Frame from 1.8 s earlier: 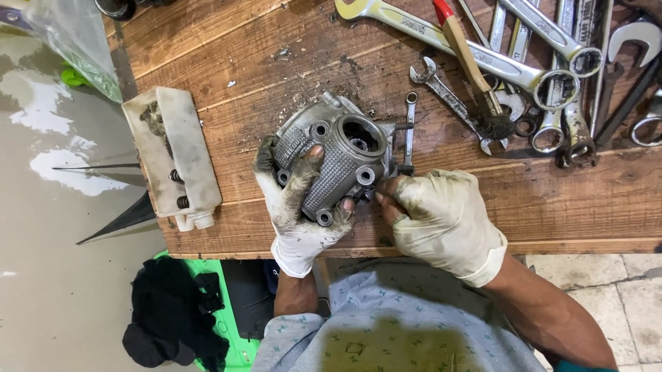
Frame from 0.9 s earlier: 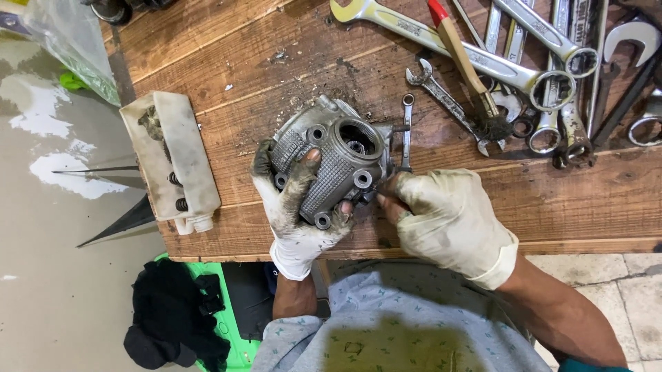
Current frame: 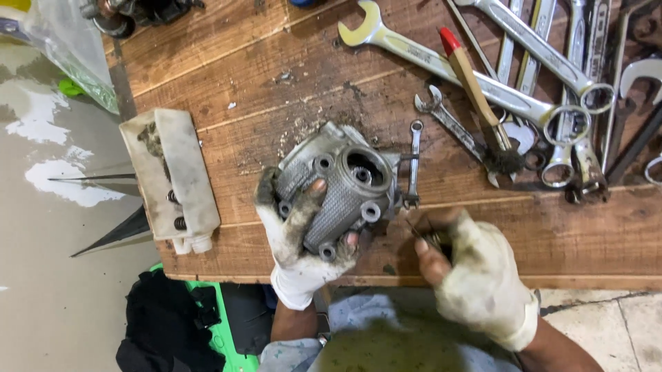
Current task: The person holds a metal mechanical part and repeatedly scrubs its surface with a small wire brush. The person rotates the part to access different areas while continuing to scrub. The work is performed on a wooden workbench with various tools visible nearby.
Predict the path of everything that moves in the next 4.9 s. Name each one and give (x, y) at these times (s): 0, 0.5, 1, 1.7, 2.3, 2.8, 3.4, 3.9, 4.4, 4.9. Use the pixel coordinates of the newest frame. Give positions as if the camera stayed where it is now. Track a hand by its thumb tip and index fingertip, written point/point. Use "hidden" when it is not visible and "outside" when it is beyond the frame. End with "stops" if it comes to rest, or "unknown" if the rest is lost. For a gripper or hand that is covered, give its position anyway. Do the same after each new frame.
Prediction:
small thin wire brush: (422, 237) (408, 232) (387, 233) (394, 222) (398, 222) (402, 224) (382, 224) (374, 219) (374, 217) (381, 215)
left hand: (352, 232)/(320, 187) (353, 230)/(320, 186) (361, 235)/(322, 186) (361, 233)/(325, 187) (363, 235)/(326, 188) (360, 232)/(325, 187) (361, 230)/(325, 183) (359, 222)/(319, 166) stops
right hand: (428, 243)/(426, 231) (421, 234)/(415, 227) (398, 244)/(389, 227) (407, 229)/(397, 217) (412, 230)/(402, 220) (416, 231)/(406, 220) (394, 229)/(390, 219) (386, 226)/(382, 217) (383, 221)/(380, 211) (396, 219)/(391, 210)

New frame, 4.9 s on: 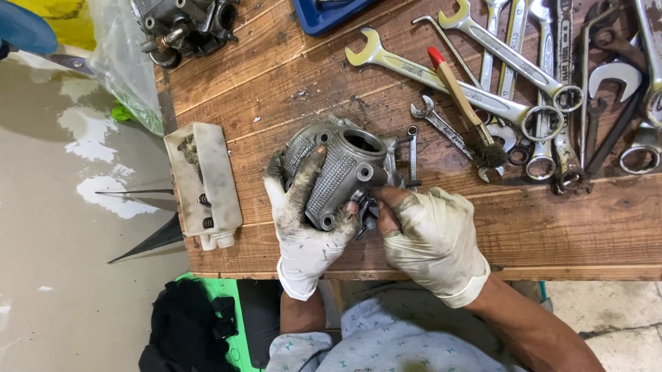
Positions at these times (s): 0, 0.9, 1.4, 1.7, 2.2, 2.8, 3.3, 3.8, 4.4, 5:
gray metal cylinder head: (336, 169) (327, 173) (330, 173) (328, 173) (331, 174) (335, 174) (333, 174) (336, 175) (335, 178) (343, 183)
small thin wire brush: (373, 199) (368, 199) (370, 202) (370, 199) (381, 205) (375, 205) (374, 206) (373, 203) (385, 207) (379, 212)
left hand: (356, 202)/(319, 152) (345, 203)/(311, 152) (346, 204)/(313, 154) (345, 203)/(314, 156) (347, 205)/(317, 156) (351, 207)/(320, 161) (349, 206)/(319, 159) (352, 209)/(321, 162) (350, 211)/(320, 164) (359, 215)/(327, 174)
right hand: (388, 203)/(382, 194) (377, 200)/(375, 191) (379, 205)/(376, 193) (379, 200)/(378, 197) (391, 207)/(391, 203) (390, 205)/(382, 203) (394, 211)/(382, 203) (381, 203)/(382, 199) (389, 212)/(392, 205) (389, 212)/(387, 208)

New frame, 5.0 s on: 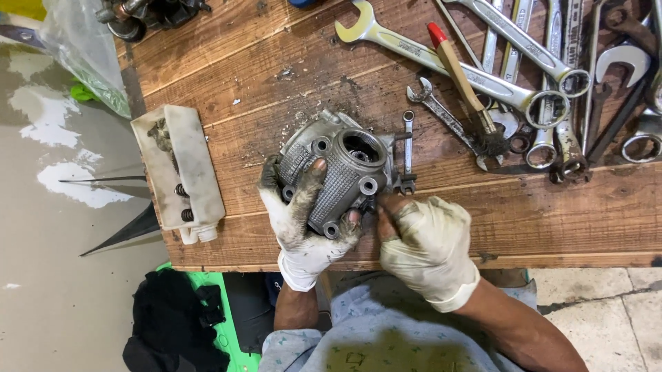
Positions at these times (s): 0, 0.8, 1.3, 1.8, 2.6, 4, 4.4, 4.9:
gray metal cylinder head: (337, 175) (337, 169) (337, 170) (338, 167) (344, 144) (342, 148) stops
small thin wire brush: (375, 205) (377, 201) (378, 200) (380, 201) (378, 199) (377, 199) (381, 192) (375, 202)
left hand: (355, 209)/(319, 165) (360, 207)/(323, 162) (358, 209)/(321, 165) (361, 207)/(323, 161) (370, 184)/(326, 135) (358, 189)/(326, 141) (355, 193)/(327, 142) (355, 194)/(326, 144)

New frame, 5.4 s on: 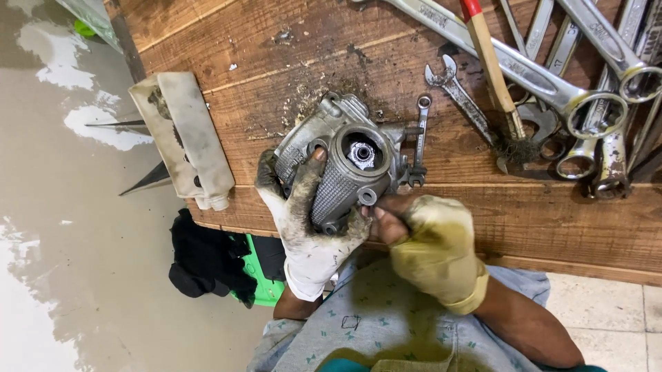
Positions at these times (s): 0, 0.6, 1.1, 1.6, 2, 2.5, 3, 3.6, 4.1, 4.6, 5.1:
small thin wire brush: (373, 209) (379, 206) (388, 203) (374, 207) (374, 210) (372, 212) (390, 209) (413, 199) (399, 197) stops
right hand: (385, 211)/(380, 211) (404, 225)/(402, 238) (415, 212)/(398, 206) (386, 215)/(378, 216) (384, 212)/(382, 211) (391, 217)/(381, 215) (407, 211)/(394, 205) (423, 208)/(426, 206) (413, 200)/(404, 196) (409, 197)/(403, 187) (408, 200)/(399, 191)

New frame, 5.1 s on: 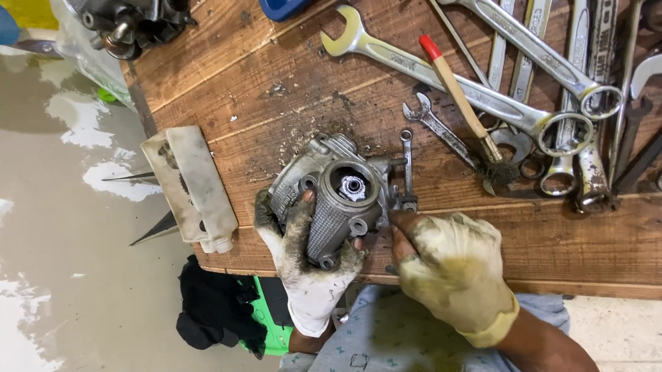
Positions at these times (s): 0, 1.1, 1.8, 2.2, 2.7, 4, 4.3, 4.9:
gray metal cylinder head: (331, 199) (333, 201) (332, 202) (331, 200) (330, 203) (328, 202) (329, 205) (337, 235)
small thin wire brush: (390, 224) (391, 217) (392, 232) (389, 233) (383, 245) (370, 246) (364, 256) (385, 264)
left hand: (357, 236)/(312, 198) (358, 238)/(312, 198) (358, 238)/(310, 199) (358, 237)/(311, 198) (350, 244)/(305, 200) (353, 252)/(294, 207) (354, 248)/(298, 211) (379, 300)/(295, 241)
right hand: (399, 227)/(390, 219) (401, 219)/(396, 209) (402, 230)/(399, 233) (400, 242)/(399, 238) (395, 253)/(385, 247) (384, 254)/(378, 245) (379, 260)/(370, 247) (399, 274)/(386, 253)

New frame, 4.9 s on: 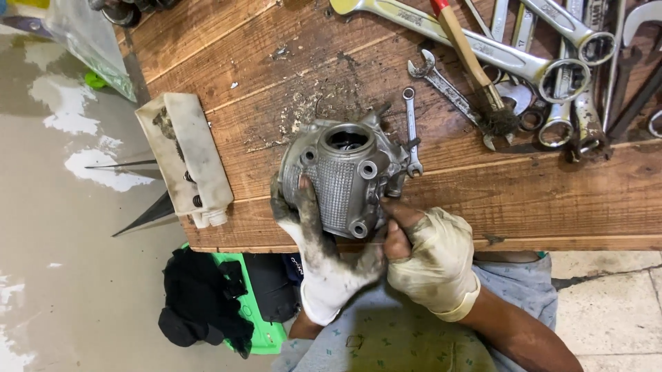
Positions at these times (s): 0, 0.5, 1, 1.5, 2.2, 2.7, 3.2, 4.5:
gray metal cylinder head: (341, 178) (355, 180) (358, 171) (353, 172) (354, 168) (352, 166) stops
small thin wire brush: (386, 215) (381, 222) (386, 203) (380, 210) (381, 208) (384, 203) (388, 200) (393, 199)
left hand: (381, 244)/(299, 183) (353, 199)/(348, 156) (381, 243)/(343, 152) (356, 201)/(344, 153) (355, 200)/(343, 151) stops
right hand: (400, 225)/(387, 204) (395, 226)/(381, 214) (402, 211)/(388, 198) (392, 212)/(383, 201) (400, 216)/(391, 216) (407, 202)/(392, 200) (416, 199)/(400, 199) (422, 203)/(410, 196)

